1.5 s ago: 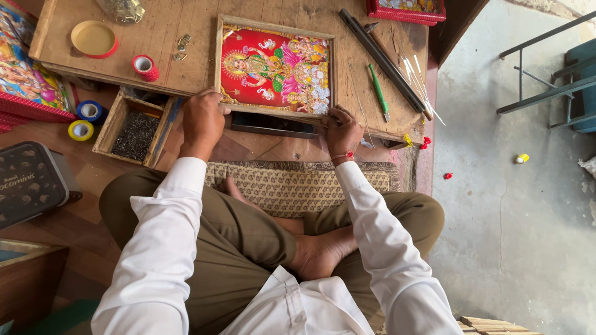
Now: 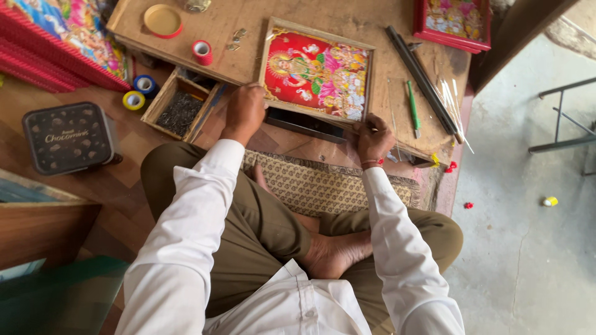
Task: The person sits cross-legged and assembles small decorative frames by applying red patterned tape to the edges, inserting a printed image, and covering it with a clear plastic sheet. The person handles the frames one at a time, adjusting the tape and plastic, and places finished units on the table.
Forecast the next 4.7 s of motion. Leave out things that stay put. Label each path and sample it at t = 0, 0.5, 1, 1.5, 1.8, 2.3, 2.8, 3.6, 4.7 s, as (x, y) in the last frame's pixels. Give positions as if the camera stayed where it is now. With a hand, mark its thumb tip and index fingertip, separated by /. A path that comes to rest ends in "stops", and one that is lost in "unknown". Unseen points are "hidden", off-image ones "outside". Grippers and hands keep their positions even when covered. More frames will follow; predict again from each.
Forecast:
wooden frame with deity picture: (317, 75) (317, 73) (317, 73) (317, 73) (317, 73) (316, 75) (331, 75) (317, 71) (318, 74)
left hand: (261, 100)/(264, 98) (298, 158)/(297, 151) (326, 219)/(327, 210) (312, 221)/(311, 213) (322, 196)/(322, 194) (323, 115)/(328, 81) (343, 57)/(343, 50) (321, 111)/(323, 108) (263, 105)/(263, 95)
right hand: (358, 124)/(367, 116) (316, 199)/(318, 184) (319, 237)/(323, 223) (316, 250)/(325, 232) (373, 254)/(381, 243) (400, 183)/(400, 177) (392, 179)/(393, 173) (380, 102)/(376, 93) (364, 130)/(367, 118)

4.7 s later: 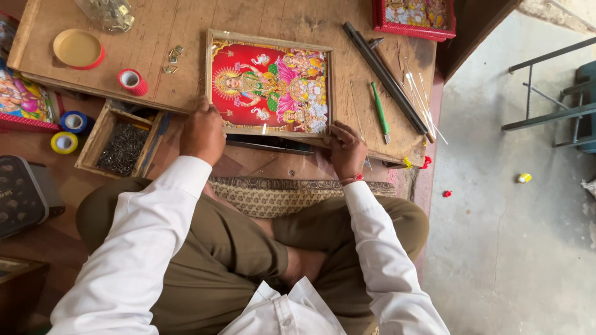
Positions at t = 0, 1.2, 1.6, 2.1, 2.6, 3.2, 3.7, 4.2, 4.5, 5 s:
left hand: (215, 126)/(213, 115) (213, 124)/(214, 116) (220, 133)/(218, 120) (227, 137)/(223, 123) (215, 83)/(209, 36) (213, 91)/(213, 49) (214, 91)/(212, 48) (212, 89)/(213, 48) (210, 90)/(211, 56) (210, 94)/(209, 47)
right hand: (330, 137)/(332, 125) (330, 134)/(331, 124) (330, 131)/(334, 118) (333, 124)/(336, 113) (335, 127)/(337, 113) (207, 127)/(220, 71) (290, 69)/(330, 38) (190, 144)/(218, 88) (194, 129)/(221, 82) (323, 100)/(359, 77)

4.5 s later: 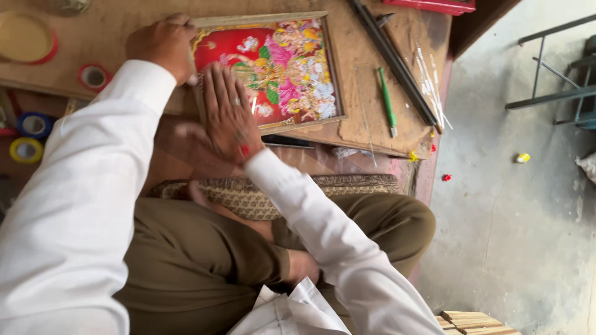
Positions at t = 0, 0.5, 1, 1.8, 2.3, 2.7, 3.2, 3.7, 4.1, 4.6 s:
red polka-dot tape roll: (94, 77) (94, 77) (94, 77) (94, 77) (94, 77) (91, 69) (234, 140) (273, 188) (270, 170) (177, 158)
left hand: (193, 77)/(192, 36) (194, 81)/(189, 24) (210, 134)/(211, 122) (218, 135)/(206, 111) (201, 156)/(176, 138) (127, 94)/(97, 64) (227, 152)/(226, 138) (278, 199)/(261, 183) (280, 182)/(265, 175) (205, 157)/(175, 163)
right hand: (179, 128)/(206, 71) (323, 87)/(363, 58) (333, 122)/(336, 106) (339, 121)/(344, 105) (255, 225)/(261, 200) (261, 220)/(267, 193) (279, 187)/(281, 161) (286, 182)/(284, 178) (304, 154)/(305, 152) (342, 129)/(341, 132)

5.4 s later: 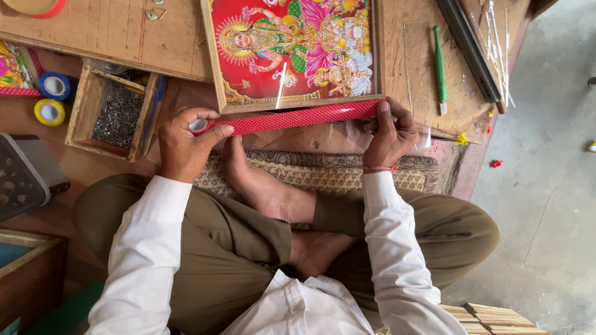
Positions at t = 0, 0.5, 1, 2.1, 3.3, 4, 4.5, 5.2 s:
red polka-dot tape roll: (198, 126) (198, 123) (196, 122) (201, 125) (199, 115) (204, 115) (216, 117) (218, 118)
left hand: (229, 128)/(214, 117) (226, 124)/(211, 112) (224, 122)/(210, 112) (233, 125)/(217, 120) (228, 112)/(218, 107) (229, 108)/(221, 103) (234, 102)/(234, 102) (234, 102)/(235, 103)
right hand: (386, 103)/(385, 102) (387, 103)/(387, 102) (385, 102)/(384, 103) (388, 95)/(386, 100) (388, 94)/(387, 102) (391, 90)/(401, 93) (379, 86)/(399, 71) (307, 131)/(332, 89)

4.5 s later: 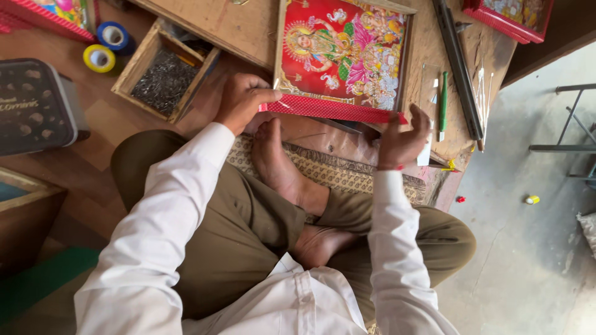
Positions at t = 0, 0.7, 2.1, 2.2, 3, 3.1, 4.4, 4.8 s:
left hand: (277, 94)/(274, 94) (277, 94)/(275, 96) (281, 99)/(279, 80) (281, 99)/(280, 82) (274, 99)/(280, 87) (282, 103)/(279, 91) (314, 110)/(296, 81) (300, 96)/(289, 82)
right hand: (394, 110)/(413, 101) (327, 135)/(358, 103) (384, 114)/(398, 103) (384, 114)/(398, 102) (384, 113)/(395, 101) (382, 115)/(395, 99) (357, 117)/(393, 94) (378, 114)/(393, 93)

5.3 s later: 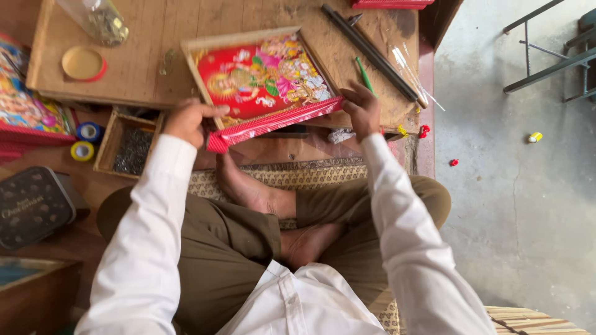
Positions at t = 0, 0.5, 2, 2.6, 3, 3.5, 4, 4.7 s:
wooden frame with deity picture: (261, 82) (297, 84) (256, 141) (278, 142) (275, 139) (274, 141) (274, 142) (279, 140)
red polka-dot tape roll: (217, 142) (287, 188) (199, 124) stops
left hand: (223, 108)/(222, 98) (274, 162)/(276, 160) (210, 119)/(208, 129) stops
right hand: (342, 97)/(349, 75) (315, 124)/(317, 116) (286, 131)/(297, 130) (259, 157)/(251, 138) (316, 150)/(320, 132) (346, 129)/(354, 112) (343, 127)/(345, 133) (230, 162)/(224, 137)

